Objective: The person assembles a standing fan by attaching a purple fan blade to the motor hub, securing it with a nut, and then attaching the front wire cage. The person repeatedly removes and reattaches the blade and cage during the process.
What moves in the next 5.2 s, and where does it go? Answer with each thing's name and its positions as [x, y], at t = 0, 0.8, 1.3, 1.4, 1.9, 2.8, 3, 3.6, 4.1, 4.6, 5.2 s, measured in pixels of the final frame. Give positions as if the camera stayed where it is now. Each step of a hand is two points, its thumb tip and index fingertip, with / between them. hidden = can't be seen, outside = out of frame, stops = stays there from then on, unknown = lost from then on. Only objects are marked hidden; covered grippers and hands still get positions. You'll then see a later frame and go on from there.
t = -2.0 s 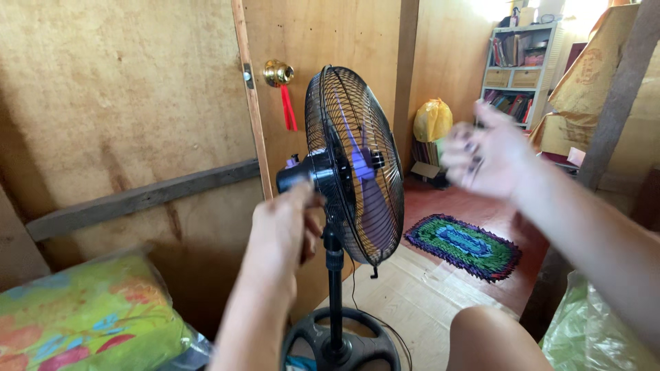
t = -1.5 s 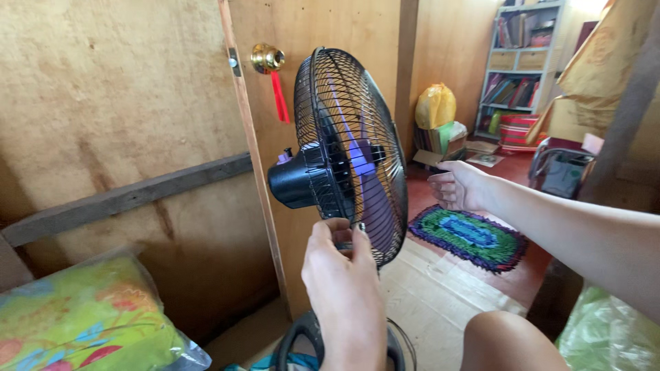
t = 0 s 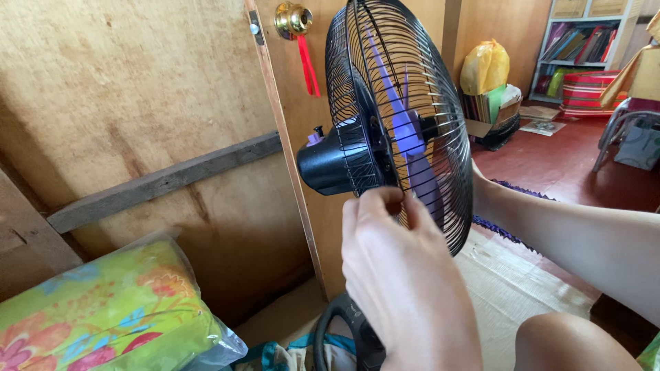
black wire front fan cage: [415, 124] [413, 118] [461, 65] [483, 53] hidden outside outside outside outside stops
left hand: [407, 202]/[396, 205] [408, 171]/[401, 151] [413, 138]/[411, 90] [415, 114]/[406, 51] outside outside outside outside [124, 231]/[108, 211] [356, 105]/[349, 89] [402, 125]/[388, 104]
right hand: [435, 148]/[414, 162] [464, 123]/[441, 143] [468, 85]/[443, 111] [475, 72]/[449, 99] [460, 20]/[439, 29] [205, 214]/[196, 213] [177, 239]/[167, 239] [121, 289]/[146, 283] [164, 188]/[163, 197] [462, 80]/[444, 83] [419, 126]/[420, 140]

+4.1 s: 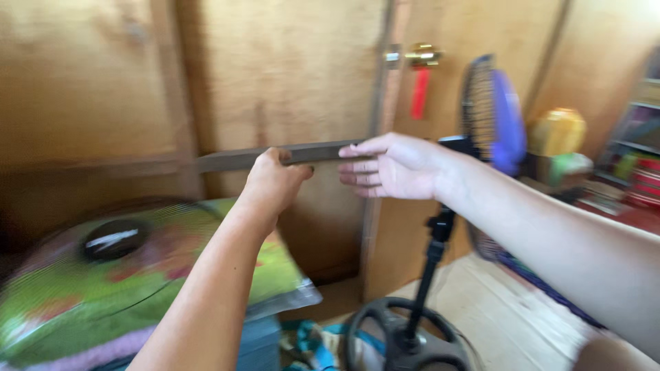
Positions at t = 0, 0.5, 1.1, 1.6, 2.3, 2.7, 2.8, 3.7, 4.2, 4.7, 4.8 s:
black blade nut: [529, 155] [529, 155] [514, 167] stops
left hand: [305, 173]/[285, 159] [507, 124]/[500, 114] [518, 149]/[507, 133] [515, 147]/[506, 130] [509, 151]/[497, 135] [488, 136]/[482, 114] [477, 138]/[457, 97] [465, 161]/[434, 121] [440, 147]/[445, 147] [461, 163]/[431, 147] [460, 164]/[439, 148]
right hand: [353, 149]/[342, 157] [572, 128]/[554, 127] [511, 158]/[509, 170] [510, 161]/[509, 172] [514, 155]/[504, 161] [513, 161]/[508, 165] [514, 157]/[508, 174] [518, 159]/[512, 173] [519, 164]/[517, 165] [514, 166]/[512, 165] [514, 167]/[511, 164]

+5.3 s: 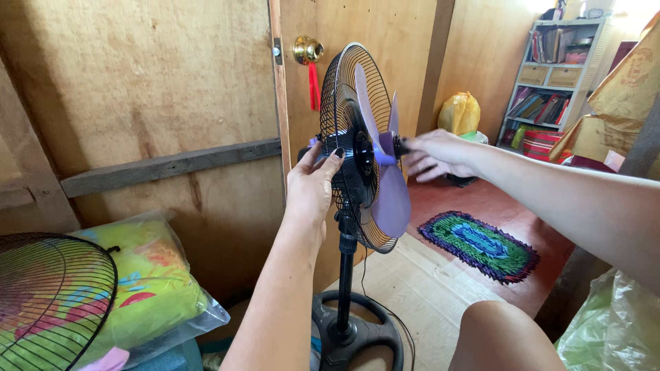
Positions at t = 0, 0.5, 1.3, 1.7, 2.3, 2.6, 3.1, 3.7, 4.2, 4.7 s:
black blade nut: [400, 146] [401, 147] [402, 145] [408, 145] [392, 108] [314, 127] [277, 156] [271, 172] [209, 200] outside
left hand: [339, 155]/[324, 140] [338, 158]/[324, 142] [339, 156]/[323, 141] [338, 158]/[324, 142] [369, 136]/[357, 105] [293, 136]/[299, 131] [246, 161]/[265, 154] [233, 156]/[256, 150] [178, 212]/[191, 205] outside
right hand: [406, 144]/[404, 154] [405, 143]/[407, 154] [405, 145]/[408, 143] [412, 140]/[407, 151] [397, 128]/[379, 111] [345, 158]/[320, 140] [311, 162]/[298, 149] [305, 172]/[289, 158] [240, 185]/[224, 190] outside

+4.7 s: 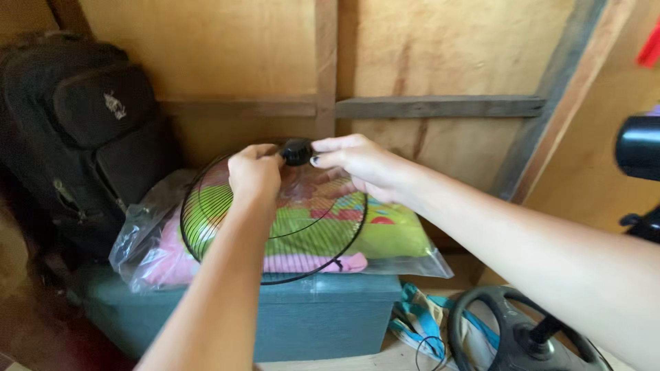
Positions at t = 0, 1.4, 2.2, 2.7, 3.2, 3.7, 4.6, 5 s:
black standing fan body: [641, 149] [641, 149] [647, 163] [650, 159] outside outside [655, 160] [650, 159]
left hand: [281, 157]/[280, 147] [565, 116]/[530, 129] [616, 122]/[637, 135] [627, 123]/[648, 132] [652, 127]/outside outside [611, 126]/[620, 130] [607, 119]/[585, 139]
right hand: [317, 161]/[306, 150] outside outside outside outside outside outside outside

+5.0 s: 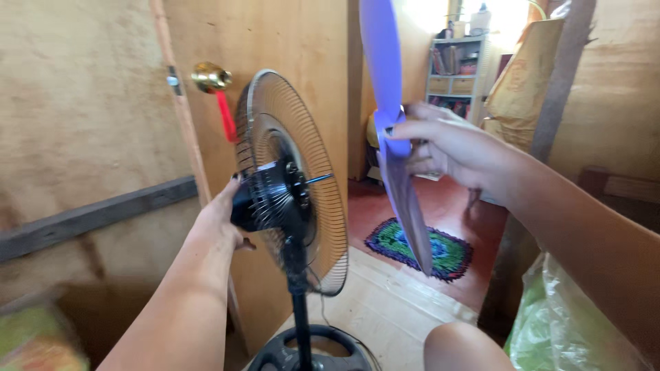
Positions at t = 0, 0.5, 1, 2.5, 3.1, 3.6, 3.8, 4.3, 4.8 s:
purple fan blade: [393, 134] [272, 95] [36, 139] [17, 270] [41, 368] [16, 331] outside outside outside
black standing fan body: [273, 198] [248, 207] stops
left hand: [236, 177]/[240, 193] [6, 62]/[89, 89] outside outside outside outside outside outside outside
right hand: [392, 133]/[384, 116] [267, 130]/[272, 54] [176, 187]/[177, 161] [205, 252]/[207, 286] [201, 252]/[195, 245] [207, 222]/[201, 220] [210, 225]/[198, 225] [167, 253]/[162, 229] outside

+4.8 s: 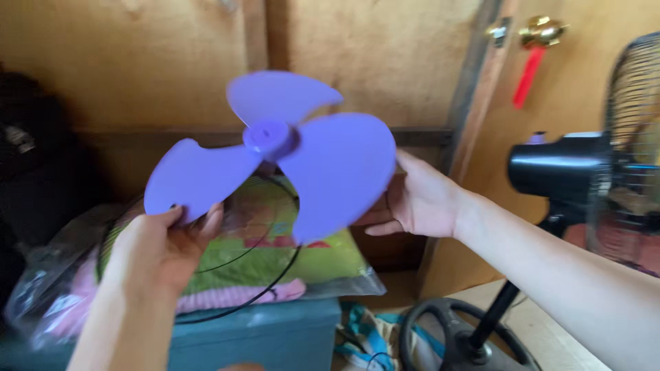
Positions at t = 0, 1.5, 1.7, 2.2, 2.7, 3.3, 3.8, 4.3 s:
purple fan blade: [269, 139] [194, 163] stops
left hand: [173, 207]/[182, 194] [280, 155]/[254, 154] [401, 131]/[392, 135] [539, 176]/[561, 182] [473, 187]/[532, 179] [478, 179]/[535, 153] [468, 160]/[516, 134] [192, 226]/[216, 222]
right hand: [387, 144]/[352, 173] [445, 141]/[432, 122] [652, 138]/[605, 114] outside outside outside outside [601, 172]/[545, 169]

